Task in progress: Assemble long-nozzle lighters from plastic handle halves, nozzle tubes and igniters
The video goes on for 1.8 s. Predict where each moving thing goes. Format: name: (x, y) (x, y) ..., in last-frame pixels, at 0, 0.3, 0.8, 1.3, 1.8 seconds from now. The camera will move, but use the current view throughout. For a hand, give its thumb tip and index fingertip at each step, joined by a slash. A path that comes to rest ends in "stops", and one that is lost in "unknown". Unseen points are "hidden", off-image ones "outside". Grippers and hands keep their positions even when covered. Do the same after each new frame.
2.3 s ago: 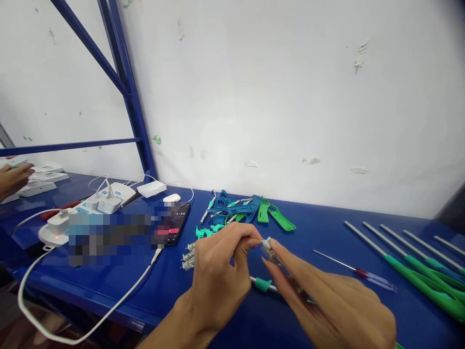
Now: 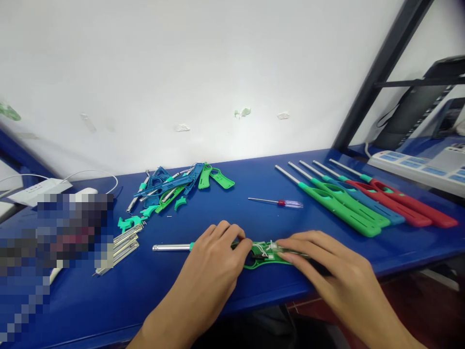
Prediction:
left hand: (232, 247)/(251, 247) (239, 243)/(252, 246) (232, 233)/(239, 235) (242, 246)/(247, 249) (244, 242)/(249, 246)

